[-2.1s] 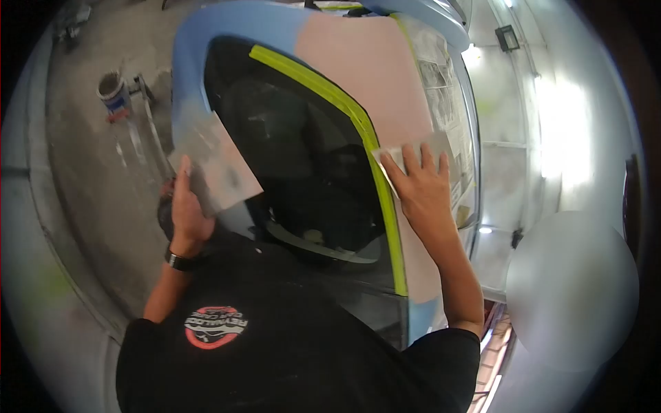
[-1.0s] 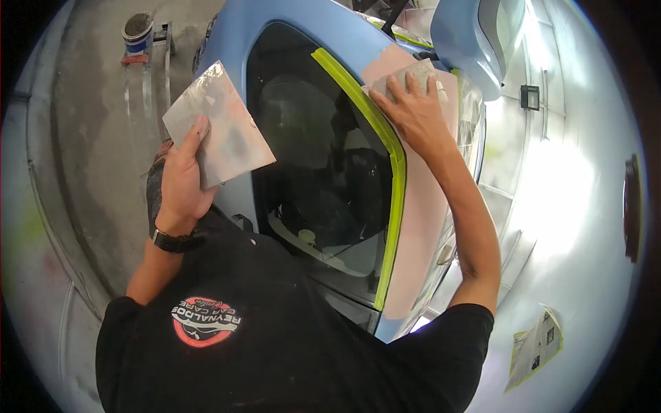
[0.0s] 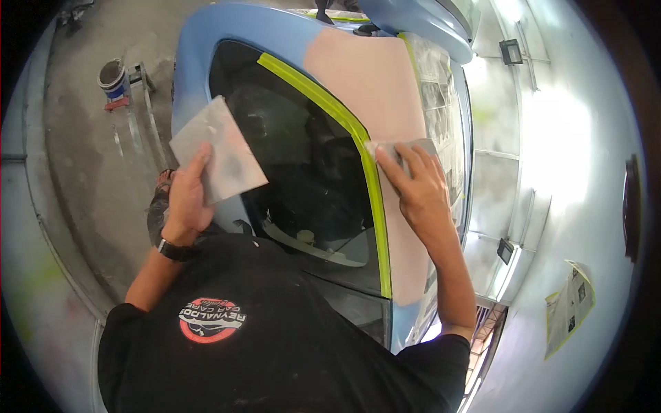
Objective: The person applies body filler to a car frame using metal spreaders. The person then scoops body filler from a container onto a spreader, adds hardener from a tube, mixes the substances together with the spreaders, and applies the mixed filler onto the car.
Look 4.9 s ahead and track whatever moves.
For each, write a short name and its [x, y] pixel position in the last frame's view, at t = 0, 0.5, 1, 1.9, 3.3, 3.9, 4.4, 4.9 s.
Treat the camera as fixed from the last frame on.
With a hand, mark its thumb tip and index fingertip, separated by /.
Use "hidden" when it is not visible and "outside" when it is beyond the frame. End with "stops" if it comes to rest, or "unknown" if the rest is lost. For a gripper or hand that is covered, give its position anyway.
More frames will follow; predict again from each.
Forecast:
metal spreader: [219, 152] [208, 153] [219, 143] [268, 121] [244, 42] [242, 35] [236, 38] [233, 36]
metal spreader: [405, 163] [338, 55] [387, 115] [307, 186] [387, 155] [389, 146] [383, 124] [365, 97]
left hand: [205, 148]/[218, 140] [196, 149]/[207, 144] [205, 137]/[218, 131] [261, 111]/[268, 114] [245, 18]/[252, 37] [243, 11]/[250, 32] [236, 14]/[242, 34] [232, 14]/[239, 34]
right hand: [401, 178]/[382, 150] [328, 75]/[307, 64] [394, 139]/[359, 123] [308, 213]/[305, 167] [373, 159]/[383, 149] [378, 148]/[382, 143] [377, 127]/[379, 125] [353, 98]/[359, 97]

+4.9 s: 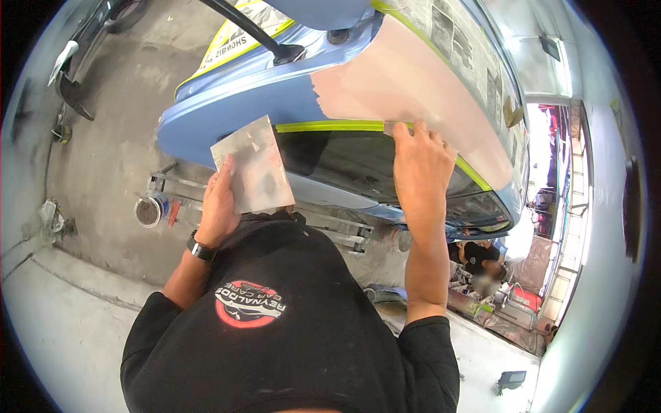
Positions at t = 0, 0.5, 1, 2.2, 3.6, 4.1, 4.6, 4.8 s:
metal spreader: [253, 166] [244, 166] [278, 160] [294, 222] [295, 171] [424, 173] [451, 179] [439, 165]
metal spreader: [411, 131] [360, 136] [321, 179] [418, 211] [433, 168] [473, 229] [466, 213] [449, 222]
left hand: [227, 159]/[247, 152] [218, 159]/[239, 151] [263, 152]/[279, 145] [283, 217]/[299, 214] [280, 161]/[291, 157] [423, 155]/[423, 164] [453, 160]/[439, 180] [437, 142]/[427, 144]
right hand: [403, 141]/[406, 133] [341, 142]/[344, 135] [340, 211]/[324, 177] [423, 216]/[420, 208] [444, 186]/[441, 174] [470, 236]/[482, 225] [457, 223]/[466, 211] [439, 236]/[444, 225]

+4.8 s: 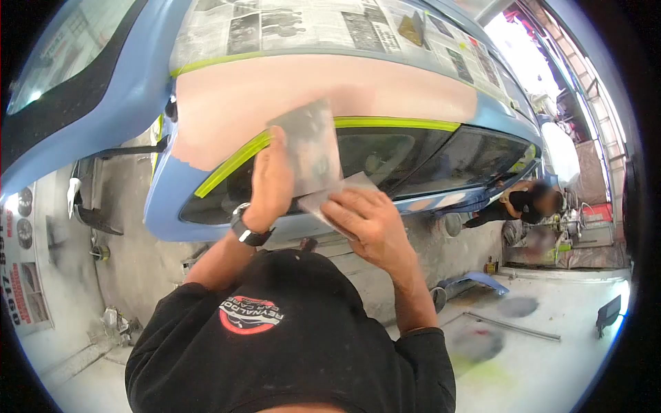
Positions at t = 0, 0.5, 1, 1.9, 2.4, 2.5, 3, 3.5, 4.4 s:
metal spreader: [306, 148] [303, 158] [308, 163] [202, 317] [209, 301] [207, 298] [202, 290] [206, 297] [197, 297]
metal spreader: [341, 201] [358, 182] [363, 192] [392, 213] [404, 183] [412, 174] [411, 79] [344, 51] [286, 76]
left hand: [268, 133]/[284, 137] [298, 151]/[312, 147] [305, 160]/[315, 178] [210, 317]/[209, 326] [210, 296]/[209, 301] [208, 292]/[207, 295] [199, 283]/[200, 285] [200, 290]/[204, 292] [191, 290]/[196, 293]
right hand: [341, 223]/[327, 209] [352, 226]/[348, 194] [359, 215]/[344, 192] [400, 219]/[399, 211] [410, 189]/[410, 180] [415, 180]/[416, 171] [427, 89]/[408, 68] [357, 59]/[331, 39] [311, 86]/[292, 68]

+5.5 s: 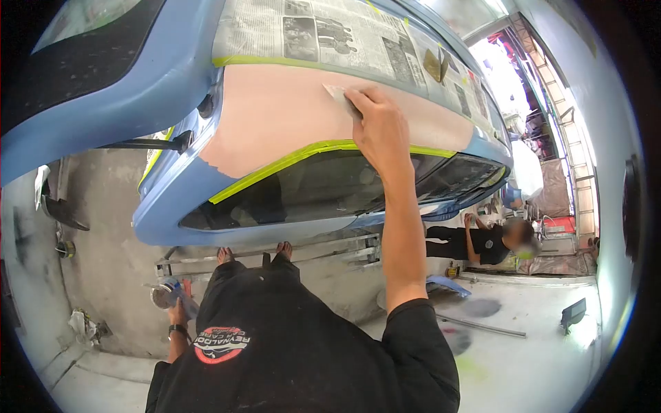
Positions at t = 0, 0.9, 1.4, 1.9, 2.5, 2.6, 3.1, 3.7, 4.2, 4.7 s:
metal spreader: [345, 102] [356, 140] [372, 148] [361, 153] [367, 131] [363, 143] [369, 153] [357, 183] [341, 281] [288, 275]
left hand: [180, 298]/[179, 297] [176, 302]/[178, 306] [174, 299]/[176, 305] [178, 303]/[177, 306] [172, 299]/[171, 304] [173, 302]/[171, 307] [174, 297]/[173, 301] [180, 287]/[176, 292] [174, 285]/[171, 288] [170, 285]/[166, 288]
right hand: [364, 118]/[351, 96] [347, 156]/[344, 123] [366, 162]/[364, 138] [353, 164]/[352, 138] [362, 146]/[356, 118] [353, 157]/[350, 129] [362, 165]/[358, 146] [357, 210]/[353, 171] outside/[319, 411] [257, 381]/[257, 366]

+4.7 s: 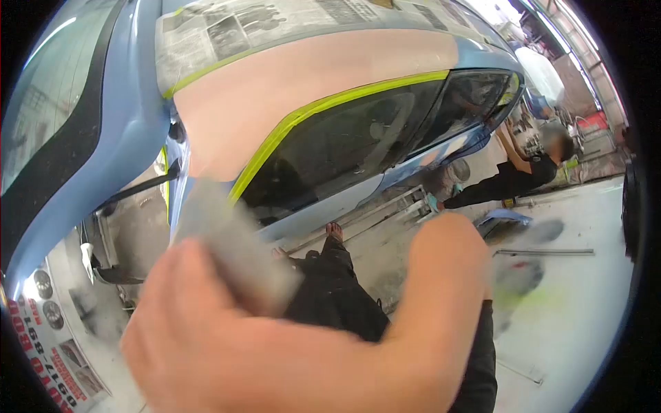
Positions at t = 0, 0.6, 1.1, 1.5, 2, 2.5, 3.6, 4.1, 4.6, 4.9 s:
metal spreader: hidden [246, 315] [247, 317] [249, 318] [243, 325] [260, 339] [239, 328] [233, 323] [261, 356] [250, 333]
metal spreader: [236, 248] [398, 322] [411, 342] [407, 352] [400, 296] [396, 210] [387, 79] [373, 100] [322, 238] [328, 239]
left hand: [224, 299]/[222, 303] [244, 308]/[241, 309] [244, 307]/[243, 315] [247, 309]/[247, 316] [236, 313]/[237, 323] [257, 324]/[253, 330] [242, 321]/[239, 325] [229, 319]/[235, 325] [260, 350]/[268, 361] [251, 331]/[254, 337]
right hand: [227, 358]/[215, 340] [403, 318]/[405, 318] [405, 340]/[408, 340] [403, 351]/[409, 347] [394, 290]/[397, 288] [398, 219]/[394, 208] [383, 88]/[373, 66] [361, 114]/[363, 87] [331, 246]/[316, 238] [337, 241]/[321, 234]

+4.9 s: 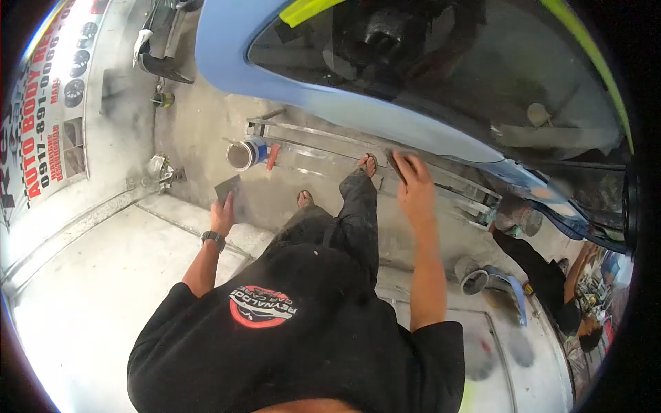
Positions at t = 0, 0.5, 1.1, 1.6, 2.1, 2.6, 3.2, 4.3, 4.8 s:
metal spreader: [229, 194] [258, 161] [267, 173] [278, 180] [263, 179] [265, 179] [295, 155] [308, 149] [302, 153]
metal spreader: [398, 167] [312, 165] [265, 182] [305, 174] [321, 183] [373, 199] [611, 220] hidden hidden
left hand: [232, 194]/[231, 201] [249, 167]/[251, 159] [264, 173]/[274, 170] [274, 181]/[277, 179] [257, 178]/[264, 176] [260, 178]/[264, 172] [288, 153]/[290, 148] [303, 155]/[303, 149] [298, 162]/[294, 158]
right hand: [405, 178]/[395, 154] [327, 174]/[316, 165] [266, 186]/[268, 178] [299, 178]/[306, 171] [325, 189]/[334, 181] [371, 208]/[384, 201] [604, 251]/[622, 233] unknown

